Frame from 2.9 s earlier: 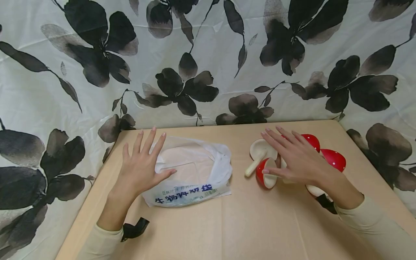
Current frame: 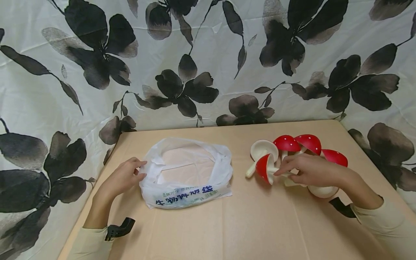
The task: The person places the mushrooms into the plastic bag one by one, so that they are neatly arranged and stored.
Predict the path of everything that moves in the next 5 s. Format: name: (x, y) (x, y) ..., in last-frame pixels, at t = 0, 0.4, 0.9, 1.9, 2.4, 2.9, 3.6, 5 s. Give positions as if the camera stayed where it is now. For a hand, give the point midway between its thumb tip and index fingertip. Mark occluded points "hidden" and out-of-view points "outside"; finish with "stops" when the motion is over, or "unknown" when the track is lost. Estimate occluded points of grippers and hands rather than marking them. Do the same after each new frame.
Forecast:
red-capped toy mushroom: (269, 170) (266, 162) (266, 153) (262, 145) (258, 140) (245, 136) (225, 136) (194, 142)
right hand: (282, 180) (278, 175) (275, 165) (264, 157) (259, 150) (246, 146) (226, 145) (193, 149)

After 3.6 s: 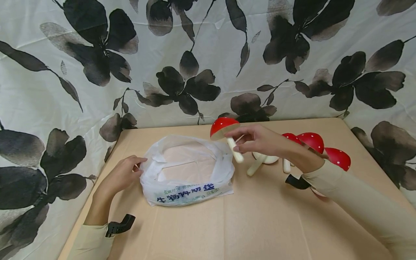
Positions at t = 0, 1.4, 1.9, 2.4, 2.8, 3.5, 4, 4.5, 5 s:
red-capped toy mushroom: (228, 135) (195, 140) (184, 143) (177, 144) (174, 145) (168, 147) (168, 151) (167, 149) (168, 153)
right hand: (229, 143) (195, 147) (183, 150) (176, 151) (172, 152) (165, 155) (163, 159) (160, 162) (167, 165)

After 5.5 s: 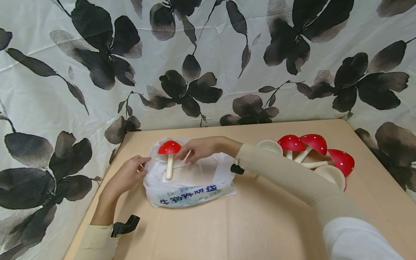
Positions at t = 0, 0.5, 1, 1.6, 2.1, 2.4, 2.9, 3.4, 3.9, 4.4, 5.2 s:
red-capped toy mushroom: (268, 148) (268, 148) (268, 148) (268, 148) (268, 148) (268, 148) (268, 148) (268, 148) (268, 148) (262, 156) (264, 153)
right hand: (180, 163) (191, 156) (210, 151) (229, 149) (242, 149) (250, 149) (261, 154) (266, 161) (263, 165) (261, 165) (267, 160)

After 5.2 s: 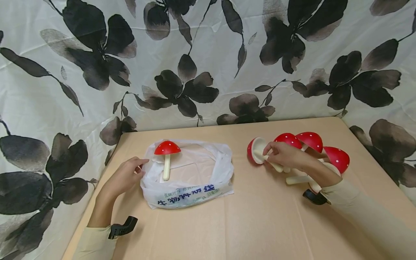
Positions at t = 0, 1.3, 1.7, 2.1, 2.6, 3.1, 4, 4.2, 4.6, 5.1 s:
red-capped toy mushroom: (261, 152) (262, 149) (262, 148) (260, 147) (259, 142) (254, 137) (238, 133) (234, 133) (229, 133) (219, 135)
right hand: (264, 158) (262, 153) (262, 153) (261, 151) (259, 147) (255, 143) (239, 140) (236, 140) (230, 141) (220, 143)

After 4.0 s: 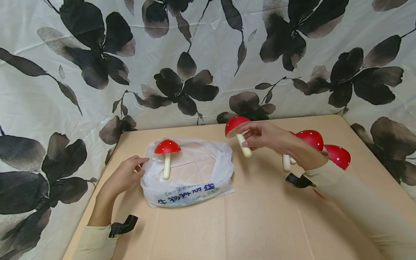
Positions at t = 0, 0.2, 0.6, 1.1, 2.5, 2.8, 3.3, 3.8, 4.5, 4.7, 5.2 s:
red-capped toy mushroom: (239, 132) (235, 132) (229, 132) (219, 134) (196, 147) (193, 147) (190, 145) (189, 149) (191, 153) stops
right hand: (240, 139) (236, 139) (230, 140) (220, 142) (193, 155) (190, 155) (185, 153) (184, 158) (192, 168) (194, 167) (203, 162)

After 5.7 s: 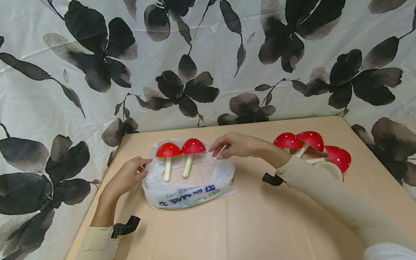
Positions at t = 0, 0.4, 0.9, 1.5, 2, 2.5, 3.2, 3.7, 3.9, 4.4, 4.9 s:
red-capped toy mushroom: (327, 172) (327, 172) (327, 172) (327, 172) (327, 172) (327, 172) (327, 172) (316, 184) (312, 185) (296, 186) (278, 181)
right hand: (213, 156) (228, 152) (244, 151) (264, 154) (279, 164) (289, 172) (292, 179) (296, 183) (293, 181) (287, 175) (278, 164)

